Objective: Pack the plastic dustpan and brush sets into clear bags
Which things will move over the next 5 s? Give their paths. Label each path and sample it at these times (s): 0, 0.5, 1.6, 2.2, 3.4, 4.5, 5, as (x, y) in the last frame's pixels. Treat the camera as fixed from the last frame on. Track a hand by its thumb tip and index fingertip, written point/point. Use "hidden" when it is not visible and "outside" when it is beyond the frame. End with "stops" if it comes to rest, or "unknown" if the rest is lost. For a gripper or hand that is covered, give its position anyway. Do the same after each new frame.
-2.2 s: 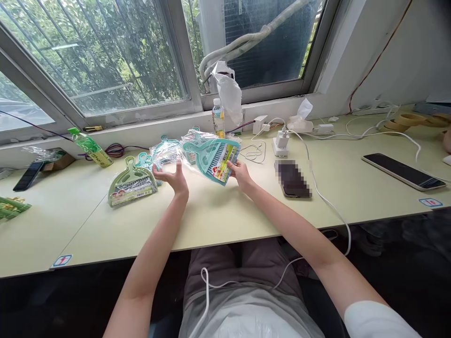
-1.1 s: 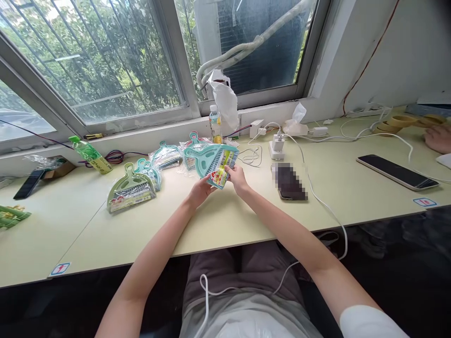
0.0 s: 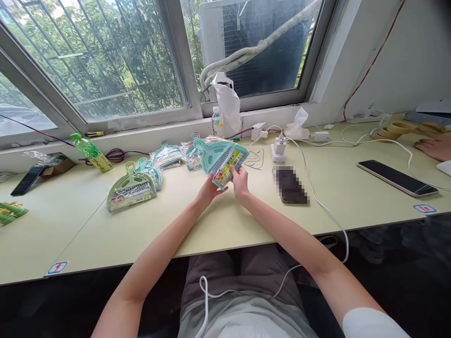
teal dustpan and brush set: (223, 160) (226, 159) (222, 160) (211, 163) (215, 168) (216, 165) (208, 164)
clear plastic bag: (214, 156) (222, 158) (221, 160) (212, 166) (216, 171) (216, 167) (208, 166)
left hand: (216, 173)/(222, 171) (222, 175)/(226, 173) (222, 179)/(222, 174) (205, 177)/(205, 172) (206, 182)/(211, 177) (209, 177)/(197, 162) (197, 172)/(193, 166)

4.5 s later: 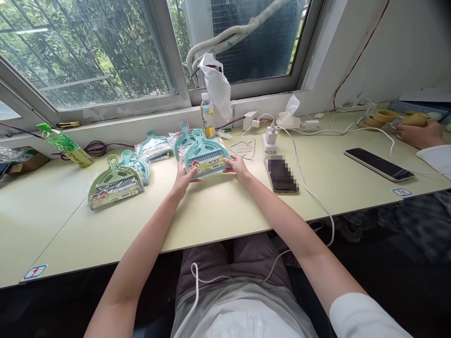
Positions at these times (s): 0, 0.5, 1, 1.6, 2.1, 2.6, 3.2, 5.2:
teal dustpan and brush set: (206, 157) (198, 156) (226, 123) (335, 156) (297, 150) stops
clear plastic bag: (206, 159) (198, 158) (227, 126) (335, 157) (297, 151) stops
teal dustpan: (185, 142) (185, 142) (185, 142) (185, 142) (185, 142) (185, 142) (185, 142) (195, 166)
teal hand brush: (184, 146) (184, 146) (184, 146) (184, 146) (184, 146) (184, 146) (184, 146) (196, 168)
colorful paper label card: hidden hidden (190, 153) (190, 153) (190, 153) (190, 153) (190, 153) (199, 176)
clear plastic bag: (182, 146) (182, 146) (182, 146) (182, 146) (182, 146) (182, 146) (182, 146) (196, 170)
left hand: (199, 169)/(185, 154) (185, 165)/(181, 158) (163, 157)/(167, 153) (184, 164)/(191, 169) (188, 166)/(194, 171) (189, 168)/(195, 173) (184, 167)/(190, 171) (189, 168)/(178, 160)
right hand: (224, 159)/(224, 159) (209, 163)/(213, 162) (244, 134)/(244, 135) (352, 161)/(358, 161) (312, 155)/(314, 156) (312, 149)/(324, 142) (210, 153)/(217, 149) unknown

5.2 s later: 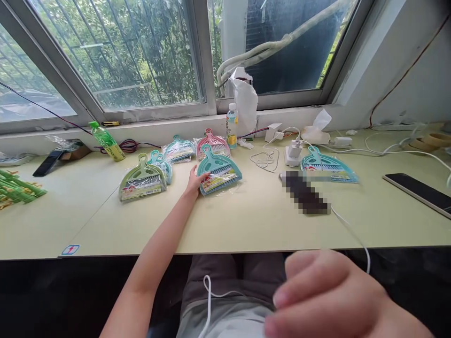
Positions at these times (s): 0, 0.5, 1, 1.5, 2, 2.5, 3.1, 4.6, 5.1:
teal dustpan: (218, 172) (217, 170) (218, 169) (220, 172) (219, 172) (219, 172) (221, 172) (224, 174) (222, 182)
teal hand brush: (218, 174) (218, 171) (219, 171) (220, 174) (220, 174) (220, 174) (221, 174) (226, 175) (225, 183)
colorful paper label card: (219, 181) (215, 182) (218, 181) (221, 182) (222, 181) (222, 182) (221, 184) (230, 180) (233, 187)
left hand: (211, 172)/(200, 164) (211, 172)/(197, 165) (210, 171)/(195, 162) (211, 173)/(197, 162) (211, 172)/(199, 163) (211, 172)/(205, 167) (212, 172)/(207, 169) (201, 165)/(201, 162) (202, 164)/(201, 166)

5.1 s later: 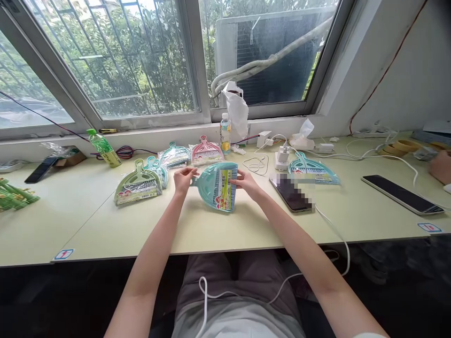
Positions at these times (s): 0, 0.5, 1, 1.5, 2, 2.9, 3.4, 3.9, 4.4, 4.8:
teal dustpan: (216, 185) (228, 172) (222, 179) (203, 175) (220, 186) (224, 184) (213, 185) (213, 185) (217, 186) (241, 198)
teal hand brush: (218, 186) (229, 174) (223, 180) (204, 176) (220, 187) (240, 188) (249, 200) (248, 196) (246, 194) (243, 202)
colorful paper label card: (225, 189) (231, 178) (229, 181) (246, 167) (250, 168) stops
clear plastic bag: (206, 183) (137, 178) (146, 182) stops
left hand: (197, 168)/(196, 170) (136, 174)/(104, 185) (212, 175)/(208, 169) (185, 173)/(183, 170) (209, 174)/(208, 170) (212, 171)/(213, 164) (194, 178)/(198, 176) (196, 176)/(197, 180) (203, 180)/(203, 183) (221, 186)/(223, 189)
right hand: (228, 182)/(228, 173) (238, 174)/(243, 169) (234, 177)/(235, 177) (249, 169)/(247, 170) (229, 177)/(226, 177) (235, 171)/(236, 175) (247, 187)/(250, 187) (245, 185)/(250, 184) (240, 182)/(244, 182) (234, 190)/(237, 188)

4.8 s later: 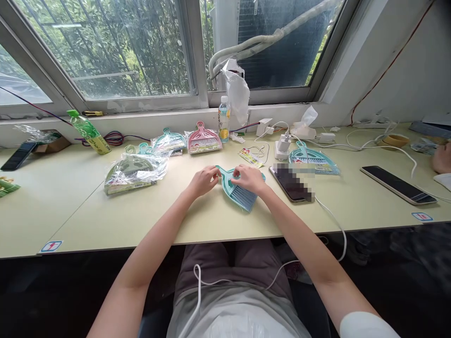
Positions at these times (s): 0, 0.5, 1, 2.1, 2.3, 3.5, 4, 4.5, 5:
teal dustpan: (240, 188) (238, 188) (238, 188) (223, 167) (203, 158) (208, 160) (213, 163) (220, 166) (218, 163)
teal hand brush: (241, 192) (239, 192) (240, 192) (225, 168) (205, 159) (209, 161) (214, 164) (221, 166) (219, 163)
colorful paper label card: (249, 157) (249, 157) (249, 157) (249, 157) (249, 157) (222, 185) (227, 175) (227, 173) (224, 167)
left hand: (218, 176)/(220, 178) (213, 175)/(220, 175) (213, 176)/(218, 179) (215, 168)/(216, 166) (190, 158)/(195, 157) (198, 160)/(200, 159) (207, 165)/(204, 160) (218, 176)/(214, 165) (217, 173)/(213, 164)
right hand: (232, 179)/(235, 178) (227, 180)/(231, 179) (228, 181)/(230, 179) (243, 161)/(242, 154) (247, 166)/(250, 152) (231, 178)/(224, 176) (234, 167)/(234, 167) (236, 165)/(237, 164) (228, 170)/(227, 165)

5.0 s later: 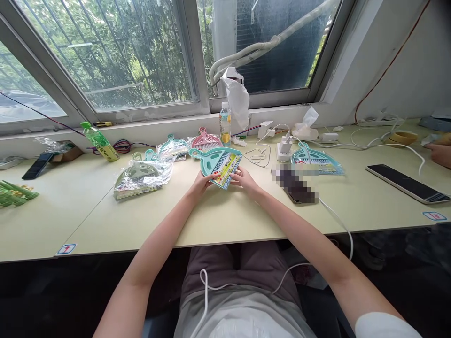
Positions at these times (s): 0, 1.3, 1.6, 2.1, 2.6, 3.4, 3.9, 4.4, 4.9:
teal dustpan: (220, 166) (229, 168) (230, 171) (223, 175) (219, 175) (224, 170) (227, 161) stops
teal hand brush: (221, 166) (231, 168) (232, 171) (224, 175) (221, 175) (225, 170) (228, 161) stops
colorful paper label card: (225, 170) (236, 168) (237, 169) (231, 173) (226, 175) (228, 170) (231, 165) (235, 164) (235, 163)
clear plastic bag: (144, 176) (196, 175) (195, 176) (179, 155) (196, 157) (204, 153) (210, 146) (212, 146) (215, 149)
left hand: (220, 176)/(216, 167) (184, 176)/(196, 178) (192, 174)/(194, 174) (185, 166)/(186, 169) (201, 167)/(203, 168) (209, 167)/(208, 165) (215, 166)/(222, 168) (224, 173)/(228, 169) (235, 184)/(241, 184)
right hand: (230, 173)/(229, 168) (237, 173)/(240, 167) (238, 175)/(240, 170) (234, 178)/(235, 171) (229, 178)/(234, 171) (229, 174)/(235, 169) (232, 169)/(240, 165) (235, 170)/(242, 166) (235, 168)/(239, 163)

